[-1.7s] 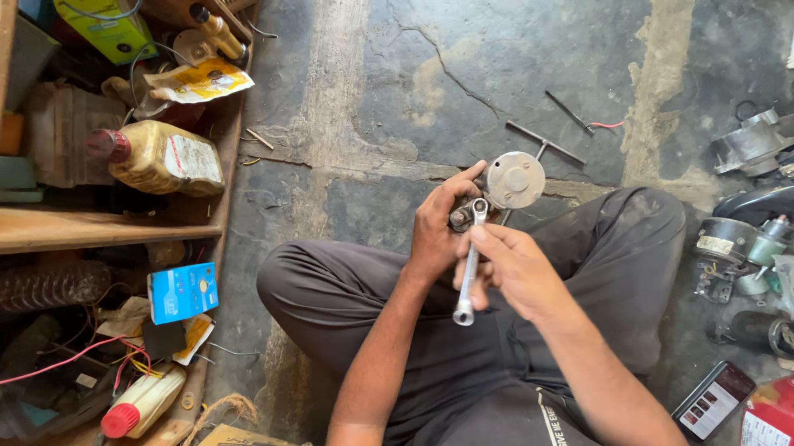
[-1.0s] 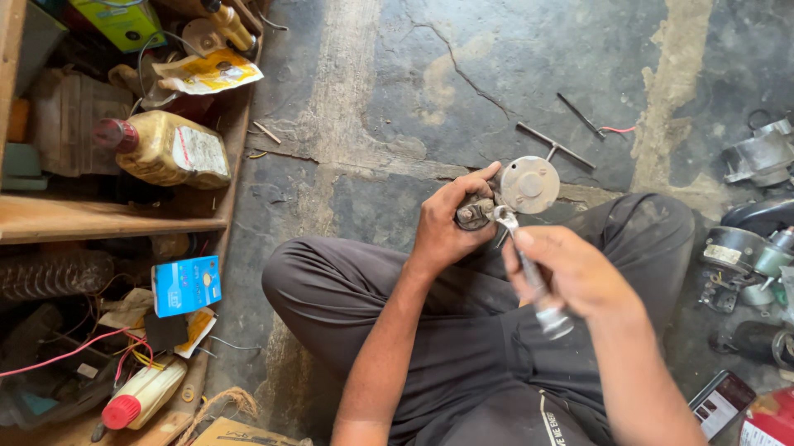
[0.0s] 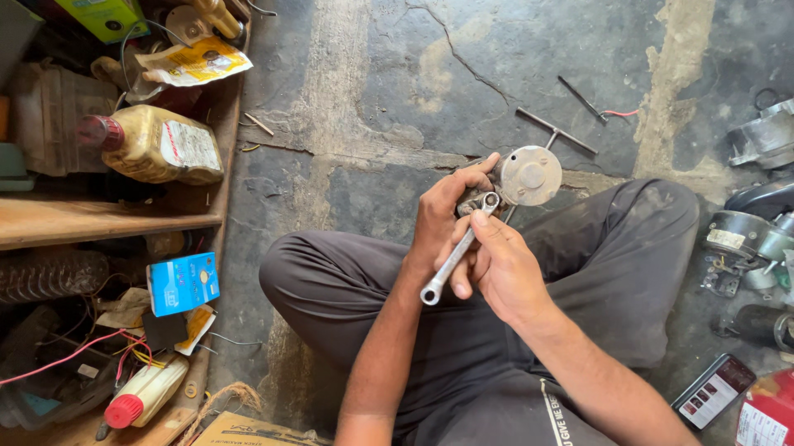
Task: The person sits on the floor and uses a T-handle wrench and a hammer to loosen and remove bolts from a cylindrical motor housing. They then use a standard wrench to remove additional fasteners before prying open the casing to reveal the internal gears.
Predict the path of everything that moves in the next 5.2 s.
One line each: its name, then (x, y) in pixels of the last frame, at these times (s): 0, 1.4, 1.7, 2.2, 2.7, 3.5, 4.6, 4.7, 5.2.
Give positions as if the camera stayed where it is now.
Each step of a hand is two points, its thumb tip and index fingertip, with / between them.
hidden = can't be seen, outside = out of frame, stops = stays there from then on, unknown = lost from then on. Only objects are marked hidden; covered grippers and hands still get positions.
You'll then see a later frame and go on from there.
silver ring wrench: (460, 250) (450, 245) (536, 244) (460, 258) (460, 250) (448, 244) (522, 263) (495, 268) (476, 267)
left hand: (488, 207)/(482, 184) (489, 204)/(490, 160) (494, 221)/(490, 174) (488, 210)/(483, 167) (491, 211)/(487, 156) (489, 205)/(488, 156) (490, 215)/(487, 159) stops
right hand: (486, 215)/(461, 237) (481, 219)/(449, 235) (511, 216)/(524, 252) (481, 226)/(455, 249) (489, 218)/(461, 243) (478, 215)/(446, 233) (517, 223)/(506, 260) (502, 227)/(484, 260) (485, 222)/(473, 256)

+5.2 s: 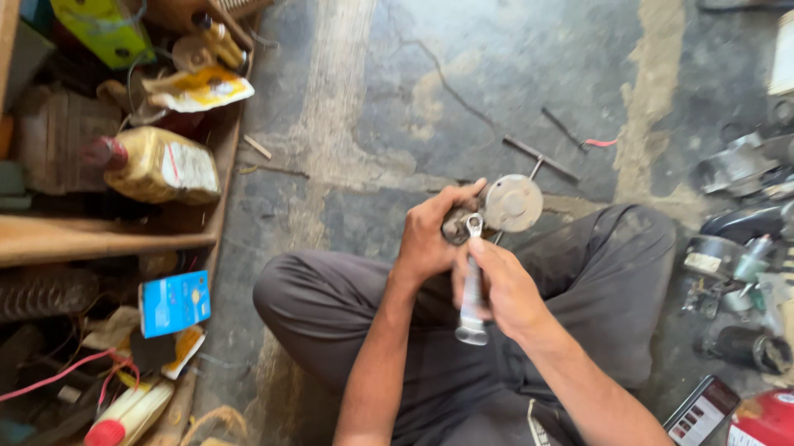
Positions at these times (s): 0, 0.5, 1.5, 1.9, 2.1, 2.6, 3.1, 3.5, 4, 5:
silver ring wrench: (473, 280) (474, 282) (519, 245) (465, 272) (438, 261) (485, 265) (478, 270) (453, 266) (512, 258) (453, 257)
cylindrical metal motor housing: (504, 208) (504, 200) (501, 193) (508, 195) (507, 198) (506, 194) (501, 192) (505, 192) (507, 192) (526, 190)
left hand: (479, 230)/(478, 181) (480, 227)/(468, 194) (476, 225)/(470, 204) (479, 232)/(476, 206) (471, 242)/(473, 211) (482, 231)/(474, 203) (480, 228)/(472, 204) (478, 239)/(474, 206) (485, 224)/(480, 201) (487, 250)/(492, 198)
right hand: (479, 237)/(469, 269) (480, 238)/(464, 271) (494, 215)/(507, 252) (476, 231)/(457, 256) (470, 229)/(440, 247) (487, 221)/(477, 249) (485, 234)/(466, 261) (474, 231)/(448, 252) (490, 232)/(485, 260) (464, 240)/(449, 249)

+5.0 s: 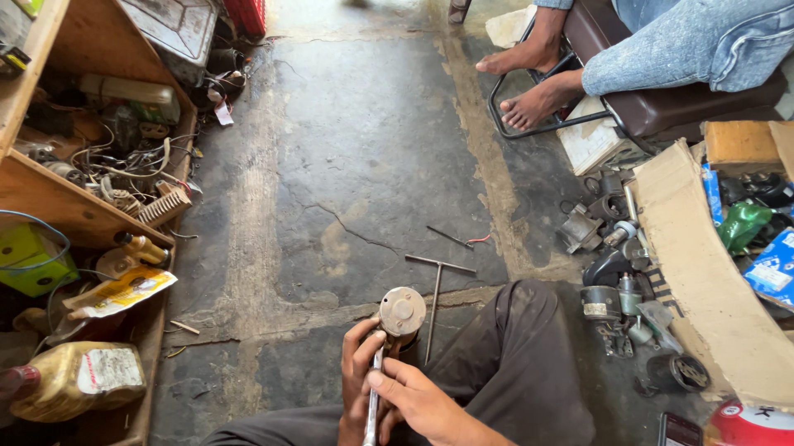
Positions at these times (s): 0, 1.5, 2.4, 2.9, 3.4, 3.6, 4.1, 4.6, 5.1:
silver ring wrench: (373, 398) (429, 373) (412, 387) (430, 371) (428, 368) (432, 350) (382, 387) (432, 356) (378, 380)
left hand: (388, 380)/(379, 333) (402, 348)/(383, 333) (399, 353)/(376, 334) (398, 348)/(381, 333) (399, 350)/(380, 335) (399, 346)/(383, 333) stops
right hand: (377, 378)/(370, 391) (411, 360)/(409, 380) (396, 373)/(388, 393) (409, 366)/(407, 384) (410, 363)/(406, 380) (422, 346)/(426, 368) (381, 395)/(374, 393) (426, 357)/(426, 369) (376, 390)/(367, 389)

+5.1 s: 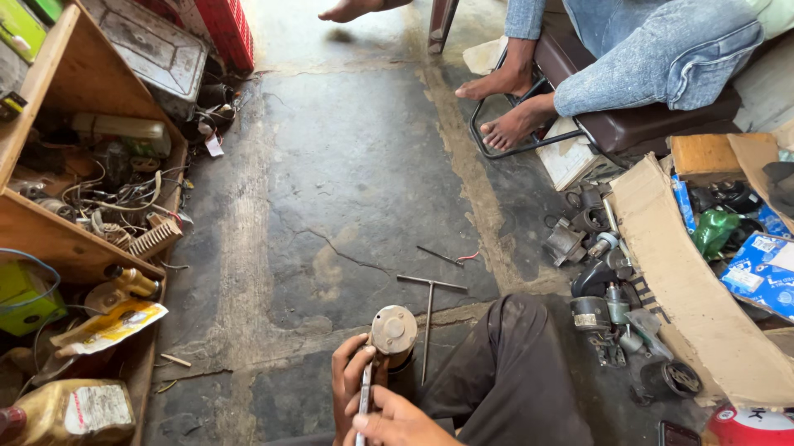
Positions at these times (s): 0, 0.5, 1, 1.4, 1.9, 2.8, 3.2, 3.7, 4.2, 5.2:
silver ring wrench: (365, 403) (413, 360) (390, 397) (419, 380) (398, 399) (416, 393) (420, 393) (365, 411) (383, 410) (416, 384)
right hand: (363, 413)/(354, 413) (412, 363)/(400, 372) (384, 403)/(379, 406) (404, 377)/(404, 398) (394, 399)/(390, 412) (394, 387)/(396, 407) (404, 391)/(406, 411) (365, 411)/(355, 419) (382, 405)/(378, 422) (403, 379)/(400, 401)

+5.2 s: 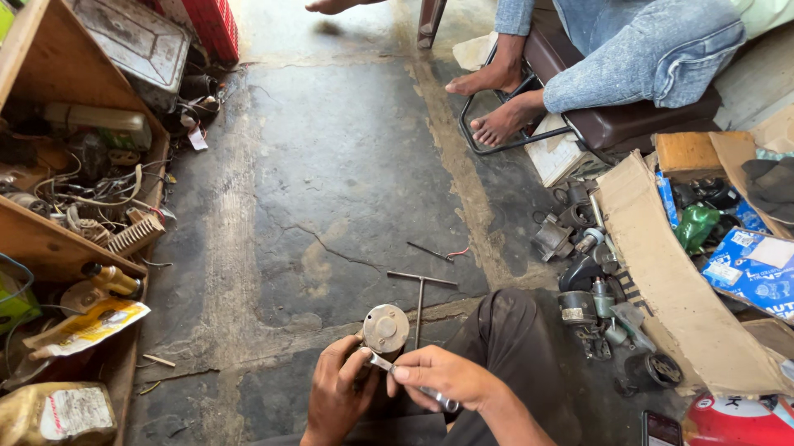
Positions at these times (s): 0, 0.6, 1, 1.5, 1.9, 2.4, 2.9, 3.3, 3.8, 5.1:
silver ring wrench: (409, 378) (362, 402) (379, 400) (375, 400) (412, 364) (361, 401) (371, 400) (413, 379) (359, 404) (407, 362)
right hand: (396, 373)/(393, 394) (365, 402)/(354, 403) (380, 404)/(367, 407) (372, 399)/(361, 410) (418, 371)/(412, 382) (357, 427)/(352, 416) (372, 390)/(364, 404) (402, 373)/(405, 395) (356, 409)/(347, 415) (406, 365)/(405, 379)

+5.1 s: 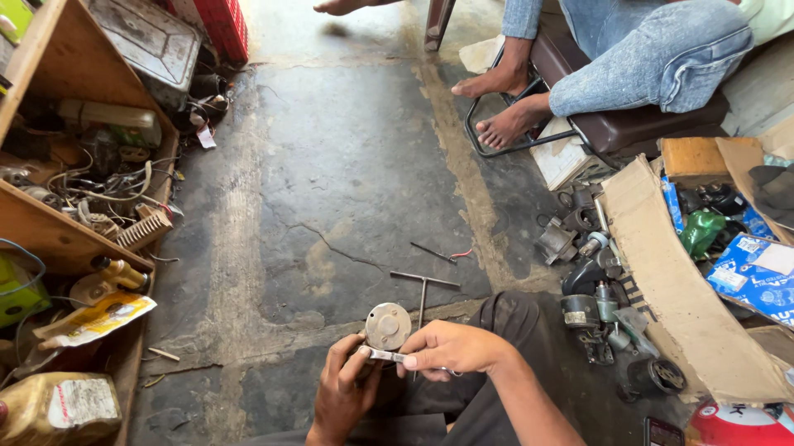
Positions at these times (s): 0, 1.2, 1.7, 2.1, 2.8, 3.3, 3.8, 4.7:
silver ring wrench: (409, 361) (381, 407) (401, 395) (407, 386) (360, 404) (361, 407) (409, 362) (441, 342)
right hand: (408, 364)/(406, 377) (387, 416)/(372, 403) (391, 385)/(381, 395) (405, 389)/(395, 391) (363, 406)/(349, 398) (362, 413)/(354, 409) (417, 362)/(407, 364) (444, 339)/(441, 344)

